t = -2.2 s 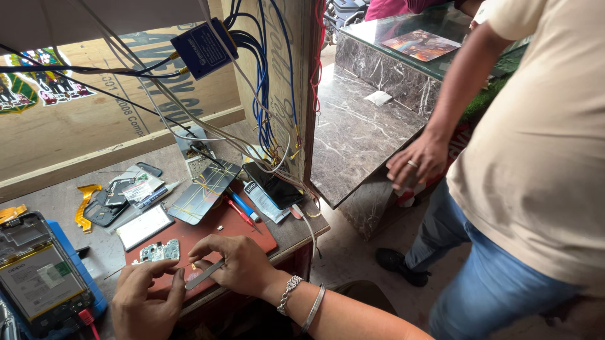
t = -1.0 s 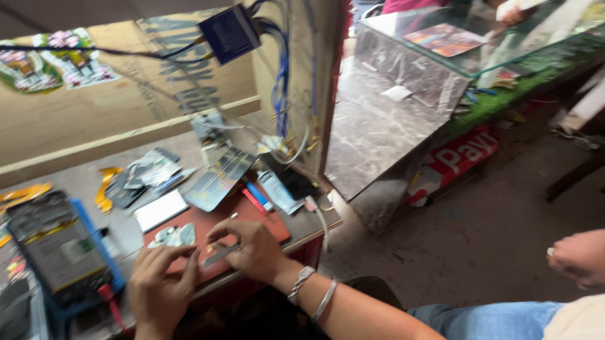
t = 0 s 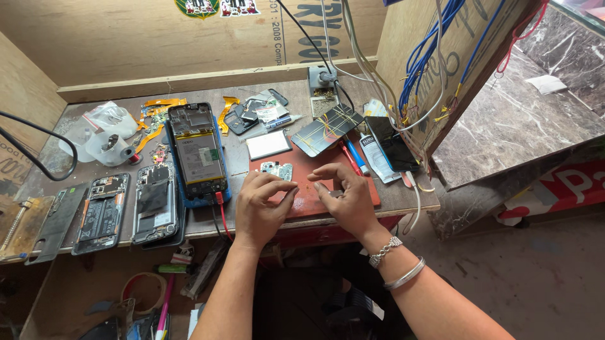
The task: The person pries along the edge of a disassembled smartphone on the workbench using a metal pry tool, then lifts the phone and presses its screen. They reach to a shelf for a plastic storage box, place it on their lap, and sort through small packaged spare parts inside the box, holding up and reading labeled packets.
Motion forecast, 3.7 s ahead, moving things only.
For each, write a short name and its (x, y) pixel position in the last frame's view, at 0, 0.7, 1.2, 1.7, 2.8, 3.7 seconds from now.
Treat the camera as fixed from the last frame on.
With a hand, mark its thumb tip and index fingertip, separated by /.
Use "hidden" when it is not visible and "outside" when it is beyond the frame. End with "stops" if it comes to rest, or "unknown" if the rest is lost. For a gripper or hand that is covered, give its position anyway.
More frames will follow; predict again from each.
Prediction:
metal tweezers: (333, 194) (331, 190) (330, 187) (329, 188) (330, 173) (324, 159)
right hand: (316, 187)/(316, 175) (314, 183)/(320, 170) (315, 183)/(318, 171) (314, 185)/(319, 170) (316, 178)/(321, 163) (348, 170)/(344, 162)

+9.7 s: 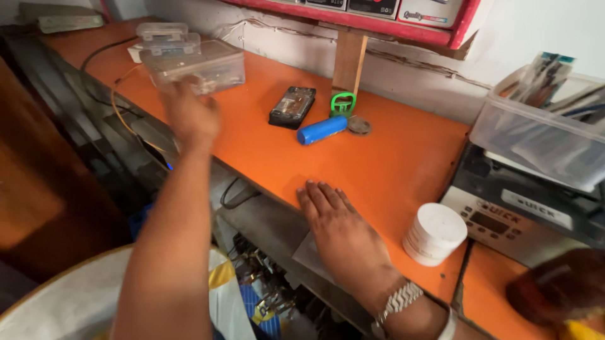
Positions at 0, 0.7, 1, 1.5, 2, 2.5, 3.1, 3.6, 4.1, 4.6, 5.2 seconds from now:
large translucent storage box: (199, 72) (209, 77) (229, 89) (237, 94) (231, 100) (231, 100) (231, 100) (228, 98) (229, 96) (163, 83) outside
translucent storage box lid: (197, 57) (210, 61) (231, 73) (236, 77) (231, 81) (231, 81) (231, 81) (227, 79) (228, 78) (152, 58) outside
stack of small clear plastic cases: (168, 41) (168, 41) (168, 41) (168, 41) (210, 62) (215, 46) (355, 147) (355, 148) (355, 148) (355, 148) hidden
left hand: (215, 94)/(196, 70) (174, 72)/(179, 57) (206, 97)/(210, 79) (225, 109)/(218, 88) (218, 78)/(204, 38) (228, 63)/(210, 31) (338, 180)/(338, 127) (239, 130)/(193, 68) (239, 116)/(180, 65) (177, 155)/(51, 88) outside
right hand: (323, 227)/(307, 188) (312, 238)/(300, 196) (312, 233)/(300, 192) (308, 231)/(298, 191) (308, 231)/(297, 190) (306, 231)/(295, 190) (311, 225)/(300, 189) (312, 226)/(299, 189) (311, 229)/(298, 190) (296, 241)/(285, 200) unknown

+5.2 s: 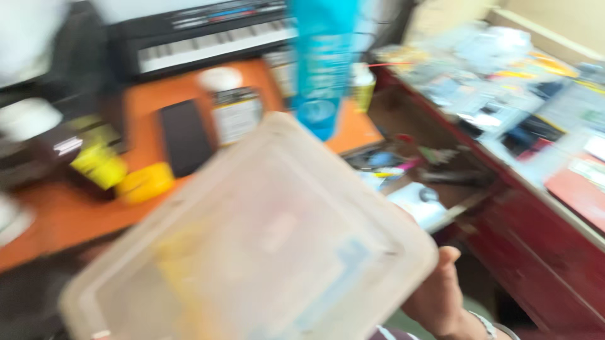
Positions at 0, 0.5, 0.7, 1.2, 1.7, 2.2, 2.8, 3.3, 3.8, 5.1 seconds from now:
large translucent storage box: (255, 255) (445, 215) (426, 207) (404, 208) (402, 205) (401, 207) (401, 210) (417, 233) (412, 244) (405, 213)
translucent storage box lid: (255, 246) (451, 208) (431, 202) (409, 203) (407, 202) (406, 203) (406, 207) (422, 229) (416, 241) (409, 210)
left hand: outside/(113, 260) (383, 245)/(359, 163) (375, 215)/(368, 169) (356, 218)/(355, 171) (352, 215)/(353, 170) (354, 209)/(351, 169) (355, 210)/(350, 171) (369, 252)/(364, 185) (360, 187)/(367, 171) (354, 160)/(367, 161)
right hand: (459, 250)/(391, 222) (554, 258)/(505, 229) (497, 265)/(484, 239) (457, 267)/(465, 238) (452, 267)/(478, 228) (453, 265)/(483, 205) (457, 269)/(485, 211) (487, 245)/(496, 223) (487, 249)/(499, 227) (442, 277)/(450, 233)

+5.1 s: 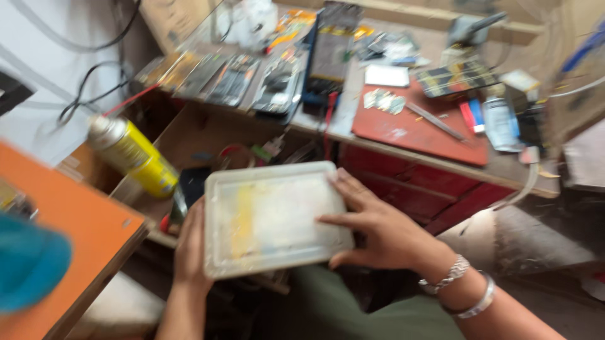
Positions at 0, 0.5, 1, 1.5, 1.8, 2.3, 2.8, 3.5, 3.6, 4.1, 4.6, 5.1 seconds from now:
translucent storage box lid: (276, 219) (266, 222) (262, 190) (361, 94) (367, 159) hidden hidden hidden hidden hidden hidden hidden
small clear packet with red writing: hidden hidden hidden (306, 197) (306, 197) (306, 197) (306, 197) (306, 197) (299, 196) (289, 197) (258, 189) (240, 198)
left hand: (194, 205)/(214, 190) (207, 219)/(221, 197) (261, 265)/(213, 207) (256, 272)/(219, 250) (251, 285)/(205, 266) (249, 282)/(206, 261) (254, 274)/(217, 246) (272, 253)/(260, 242) (272, 241)/(263, 228) (276, 214)/(262, 173) (250, 203)/(244, 194) (229, 204)/(232, 198)
right hand: (335, 264)/(317, 220) (327, 256)/(309, 224) (323, 218)/(311, 191) (441, 137)/(432, 134) (439, 174)/(424, 172) (321, 195)/(314, 186) (330, 166)/(323, 159) (307, 229)/(291, 210) (300, 224)/(288, 212) (297, 180)/(289, 169) (302, 190)/(291, 166) (311, 224)/(290, 199)

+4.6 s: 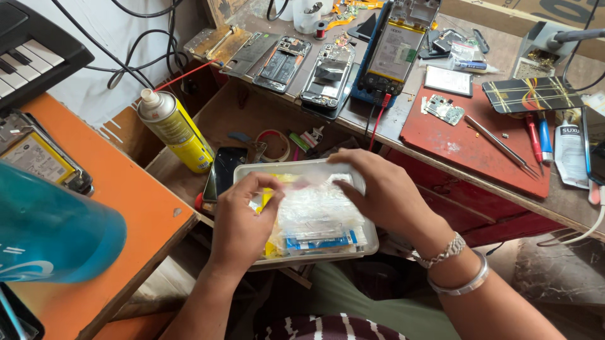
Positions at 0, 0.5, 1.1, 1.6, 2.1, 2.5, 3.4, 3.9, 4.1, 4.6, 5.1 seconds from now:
small clear packet with red writing: (288, 179) (270, 185) (266, 173) (311, 195) (292, 191) (273, 184) (274, 201) (263, 187) (260, 182) (249, 189) (275, 206)
long clear zip packet: (314, 208) (314, 208) (314, 208) (314, 208) (314, 208) (308, 211) (296, 180) (275, 172) (270, 170) (262, 179) (287, 196)
small clear parts packet: hidden hidden hidden hidden hidden hidden (332, 204) (332, 204) (331, 193) (327, 168) (314, 154)
left hand: (283, 196)/(278, 187) (261, 194)/(265, 188) (258, 190)/(266, 170) (307, 196)/(306, 190) (280, 189)/(287, 185) (264, 186)/(246, 170) (276, 201)/(280, 195) (248, 190)/(248, 179) (247, 187)/(241, 173) (238, 188)/(221, 162) (257, 204)/(248, 183)
right hand: (337, 191)/(329, 165) (339, 225)/(321, 196) (339, 210)/(321, 191) (340, 186)/(333, 161) (344, 202)/(338, 180) (333, 229)/(323, 212) (334, 178)/(325, 167) (338, 195)/(337, 182) (327, 227)/(319, 205) (346, 176)/(339, 161) (349, 171)/(342, 150)

